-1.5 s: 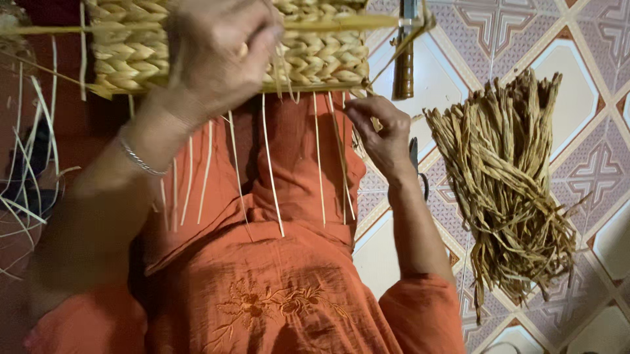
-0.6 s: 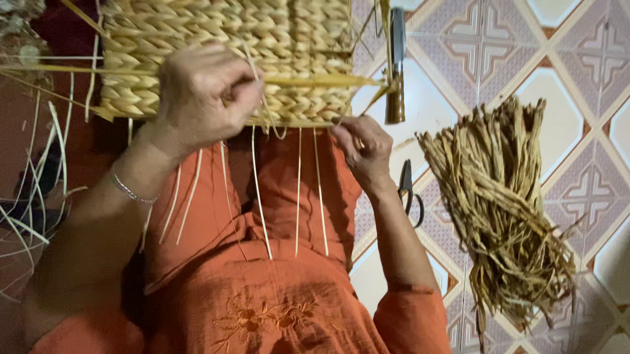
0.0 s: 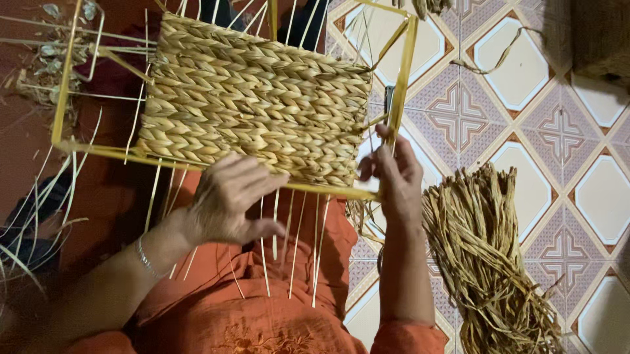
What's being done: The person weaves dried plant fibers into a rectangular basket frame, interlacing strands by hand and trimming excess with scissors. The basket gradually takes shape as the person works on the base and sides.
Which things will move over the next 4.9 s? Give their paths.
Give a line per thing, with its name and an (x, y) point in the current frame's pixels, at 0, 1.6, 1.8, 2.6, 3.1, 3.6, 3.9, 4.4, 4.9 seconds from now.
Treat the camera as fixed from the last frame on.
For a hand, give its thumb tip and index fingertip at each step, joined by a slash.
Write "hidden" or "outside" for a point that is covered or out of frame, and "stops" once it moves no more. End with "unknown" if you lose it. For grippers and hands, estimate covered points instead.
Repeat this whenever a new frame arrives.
yellow basket frame with woven base: (256, 103) outside outside (247, 108) (265, 118) (255, 128) (252, 138) (242, 135) (257, 133)
left hand: (276, 231)/(279, 184) outside outside unknown
right hand: (383, 150)/(378, 130) (502, 35)/(447, 70) (355, 49)/(336, 52) (222, 214)/(214, 205) (239, 167)/(234, 162) (254, 190)/(248, 176) (239, 214)/(231, 202) (223, 216)/(215, 209) (231, 201)/(229, 197)

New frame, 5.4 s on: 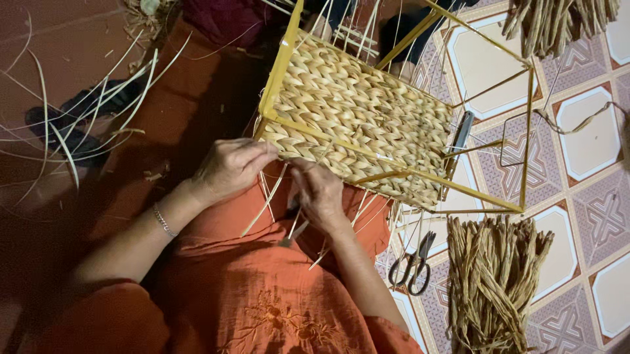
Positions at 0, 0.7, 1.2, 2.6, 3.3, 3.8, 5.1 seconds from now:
yellow basket frame with woven base: (356, 118) (361, 118) (359, 121) (356, 123) (349, 144) (362, 119) (378, 116)
left hand: (272, 155)/(270, 150) (278, 167)/(283, 173) (276, 203)/(262, 213) (290, 130)/(284, 125) (286, 125)/(281, 123) (287, 124)/(288, 115) (345, 146)/(345, 135)
right hand: (294, 172)/(292, 160) (297, 153)/(311, 121) (274, 120)/(304, 143) (319, 143)/(318, 131) (327, 218)/(304, 200) (308, 194)/(308, 187) (316, 196)/(316, 189)

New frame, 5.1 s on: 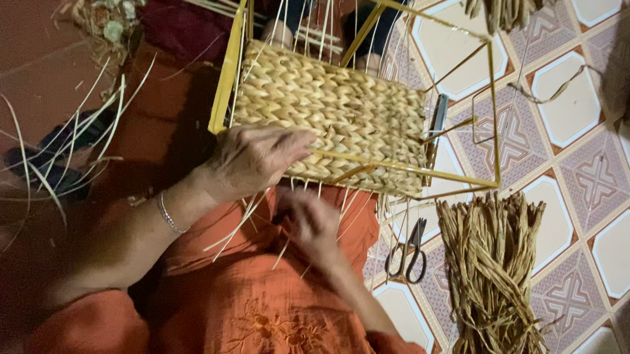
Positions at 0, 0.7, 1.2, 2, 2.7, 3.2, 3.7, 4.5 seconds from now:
yellow basket frame with woven base: (333, 116) (328, 122) (330, 120) (328, 121) (325, 143) (332, 153) (337, 148) (338, 152)
left hand: (306, 150)/(304, 140) (287, 148)/(302, 145) (294, 161)/(304, 150) (288, 162)/(301, 153) (292, 152)/(287, 161) (287, 149)/(287, 159) stops
right hand: (291, 203)/(290, 196) (287, 208)/(279, 204) (299, 174)/(298, 166) (301, 191)/(295, 185) (354, 216)/(350, 211) (344, 234)/(340, 230) (384, 202)/(385, 199) (341, 222)/(331, 216)

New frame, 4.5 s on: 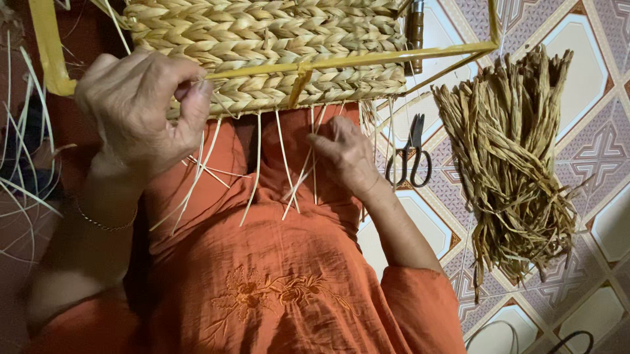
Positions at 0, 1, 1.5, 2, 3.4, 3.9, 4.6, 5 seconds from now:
yellow basket frame with woven base: (268, 47) (266, 22) (267, 24) (265, 13) (271, 4) (269, 26) (289, 47) (279, 31)
left hand: (197, 68)/(193, 79) (196, 68)/(196, 77) (202, 70)/(198, 77) (278, 102)/(274, 54) (319, 75)/(326, 51) (324, 66)/(310, 67) (293, 36)/(277, 63) (301, 51)/(285, 69)
right hand: (321, 139)/(308, 135) (331, 93)/(329, 80) (341, 124)/(337, 118) (311, 148)/(313, 143) (322, 86)/(323, 84) (368, 172)/(361, 159) (372, 157)/(366, 147) (368, 137)/(365, 134)

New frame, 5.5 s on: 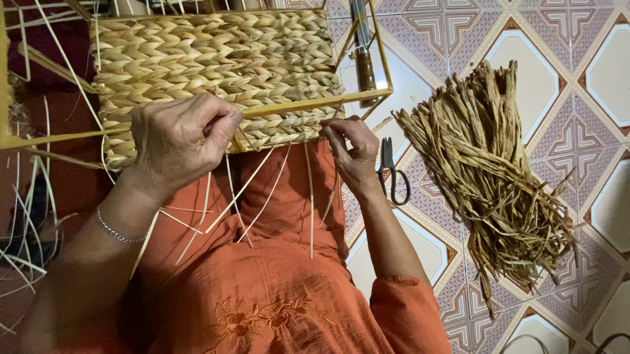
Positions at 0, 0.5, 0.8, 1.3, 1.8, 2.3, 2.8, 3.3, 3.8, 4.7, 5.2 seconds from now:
yellow basket frame with woven base: (219, 81) (217, 89) (216, 93) (216, 89) (214, 83) (213, 82) (207, 75) (209, 80) (212, 91) (226, 90) (186, 76)
left hand: (237, 108)/(227, 121) (284, 126)/(288, 91) (302, 112)/(306, 95) (310, 114)/(317, 100) (312, 117)/(316, 99) (315, 108)/(316, 99) (301, 99)/(322, 93) (321, 103)/(321, 97) (315, 105)/(317, 77) (46, 166)/(61, 165) outside/(15, 79)
right hand: (326, 128)/(327, 124) (328, 149)/(327, 140) (351, 166)/(344, 155) (343, 142)/(341, 141) (357, 134)/(342, 141) (318, 170)/(312, 162) (334, 143)/(325, 145) (336, 132)/(327, 128) (353, 136)/(344, 124) (429, 89)/(402, 71) (421, 32)/(379, 29)

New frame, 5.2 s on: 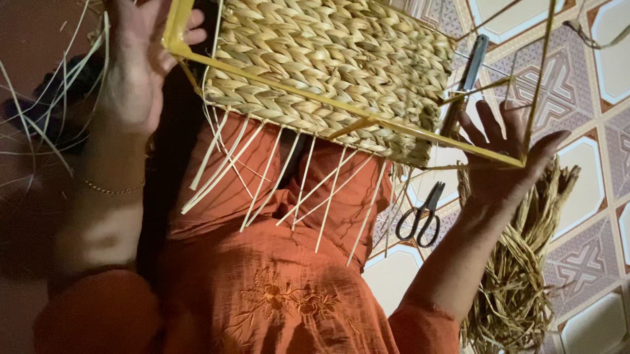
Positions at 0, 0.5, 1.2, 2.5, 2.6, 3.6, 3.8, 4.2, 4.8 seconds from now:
yellow basket frame with woven base: (330, 74) (339, 60) outside outside outside (421, 19) (395, 55) outside (373, 52)
left hand: (118, 36)/outside (178, 36)/(207, 23) (123, 58)/(129, 25) unknown
right hand: (560, 141)/(504, 105) (520, 154)/(525, 109) (513, 179)/(574, 122) (505, 83)/(587, 46) (494, 81)/(579, 45) (607, 51)/(579, 16) outside/(626, 9) (608, 84)/outside (579, 81)/(616, 54)

